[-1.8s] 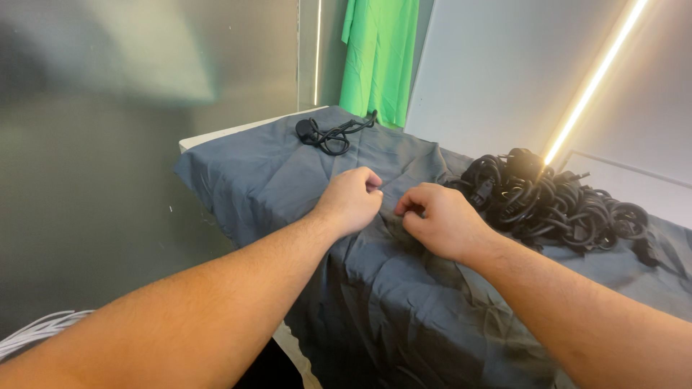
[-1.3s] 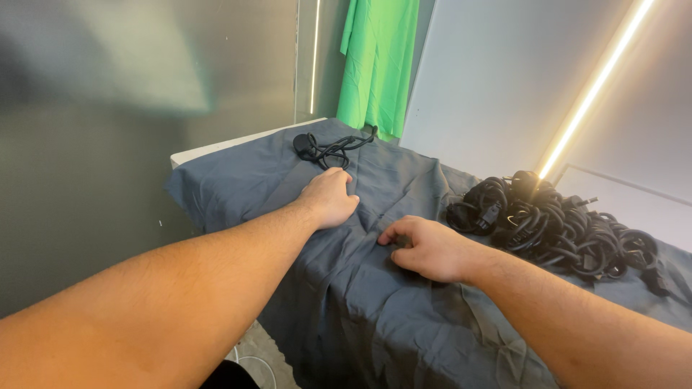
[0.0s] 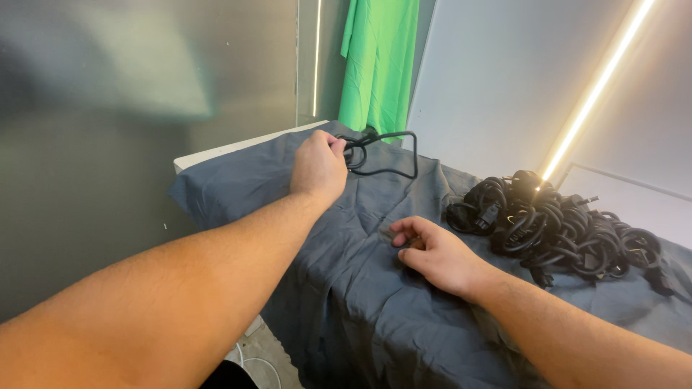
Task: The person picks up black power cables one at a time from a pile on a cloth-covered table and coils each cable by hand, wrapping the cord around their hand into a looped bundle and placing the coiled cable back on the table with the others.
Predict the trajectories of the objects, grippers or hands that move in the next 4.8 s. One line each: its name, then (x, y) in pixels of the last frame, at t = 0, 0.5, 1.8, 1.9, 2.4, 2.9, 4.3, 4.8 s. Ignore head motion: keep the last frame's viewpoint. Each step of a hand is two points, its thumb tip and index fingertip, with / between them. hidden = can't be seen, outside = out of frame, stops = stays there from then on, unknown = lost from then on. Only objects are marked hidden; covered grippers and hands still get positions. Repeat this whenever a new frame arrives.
black power cable: (363, 153) (411, 226) (393, 249) (393, 249) (395, 256) (406, 253) (423, 262) (399, 215)
left hand: (342, 139)/(333, 146) (409, 247)/(407, 233) (350, 251)/(348, 225) (357, 257)/(359, 234) (367, 262)/(367, 212) (336, 236)/(338, 202) (404, 301)/(390, 253) (379, 227)/(362, 200)
right hand: (401, 255)/(392, 230) (455, 205)/(437, 215) (419, 246)/(415, 235) (419, 247)/(416, 234) (413, 256)/(407, 239) (436, 247)/(430, 236) (446, 243)/(458, 221) (461, 216)/(423, 213)

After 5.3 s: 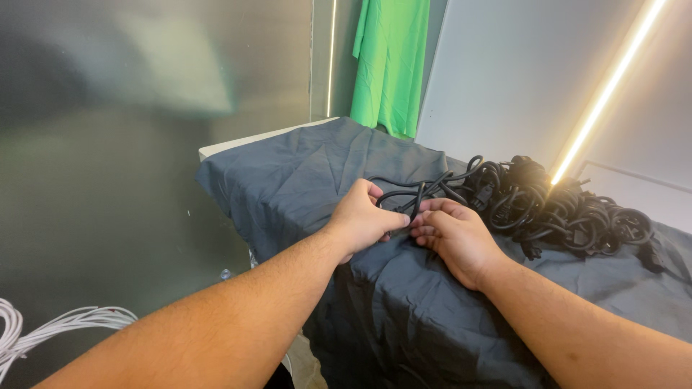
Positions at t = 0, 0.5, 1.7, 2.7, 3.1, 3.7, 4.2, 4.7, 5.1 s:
black power cable: (418, 194) (416, 193) (419, 203) (409, 182) (413, 184) (422, 186) (418, 190) (414, 191) (401, 199)
left hand: (407, 220)/(381, 195) (395, 211)/(409, 214) (402, 214)/(399, 220) (401, 219)/(399, 213) (399, 209)/(396, 208) (382, 194)/(391, 203) (385, 200)/(396, 207) (395, 194)/(392, 212) (360, 172)/(367, 195)
right hand: (425, 214)/(418, 207) (413, 239)/(407, 215) (421, 226)/(418, 192) (427, 177)/(416, 182) (434, 171)/(438, 168) (460, 190)/(461, 182) (452, 167)/(448, 162) (452, 175)/(429, 166) (439, 217)/(428, 201)

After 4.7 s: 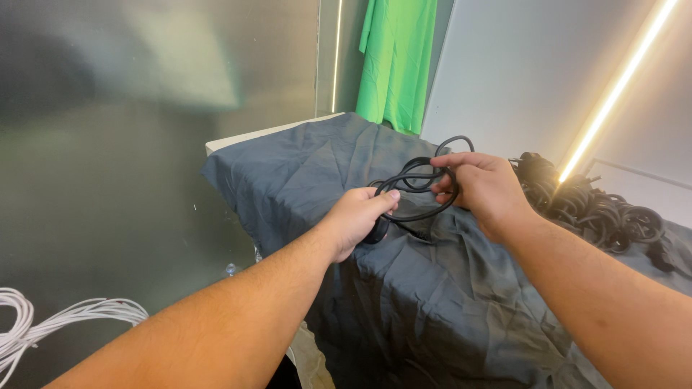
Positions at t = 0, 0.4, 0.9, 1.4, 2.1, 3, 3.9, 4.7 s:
black power cable: (417, 188) (404, 196) (392, 185) (405, 193) (410, 211) (422, 207) stops
left hand: (398, 190)/(395, 209) (364, 168)/(370, 191) (368, 181)/(370, 173) (382, 200)/(375, 177) (400, 234)/(417, 224) (416, 240)/(405, 217) (409, 205)/(395, 213) (405, 230)/(397, 223)
right hand: (456, 172)/(433, 162) (442, 214)/(432, 197) (433, 180)/(432, 177) (446, 189)/(432, 189) (439, 184)/(423, 182) (438, 175)/(421, 180) (430, 205)/(430, 215) (430, 180)/(409, 176)

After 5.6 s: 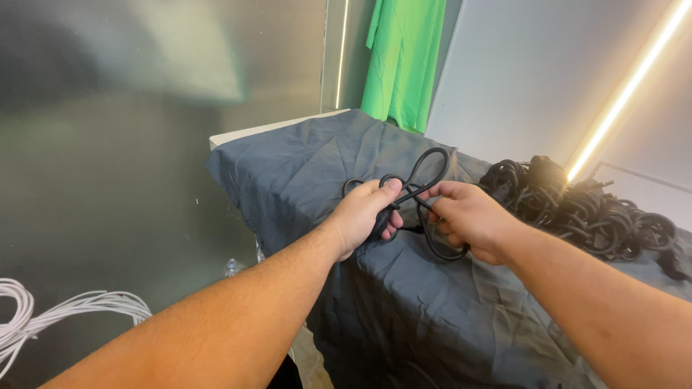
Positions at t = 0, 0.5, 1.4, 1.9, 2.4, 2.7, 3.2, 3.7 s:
black power cable: (413, 197) (416, 194) (413, 197) (419, 195) (411, 193) (410, 195) (411, 191) (393, 193)
left hand: (395, 180)/(400, 201) (397, 185)/(396, 195) (406, 217)/(401, 206) (417, 220)/(400, 212) (396, 191)/(402, 193) (394, 186)/(403, 184) (405, 204)/(398, 197) (430, 217)/(416, 221)
right hand: (434, 207)/(422, 201) (430, 217)/(424, 199) (448, 209)/(443, 183) (453, 161)/(446, 139) (448, 212)/(426, 198) (447, 207)/(440, 194) (437, 209)/(435, 199) (415, 199)/(402, 182)

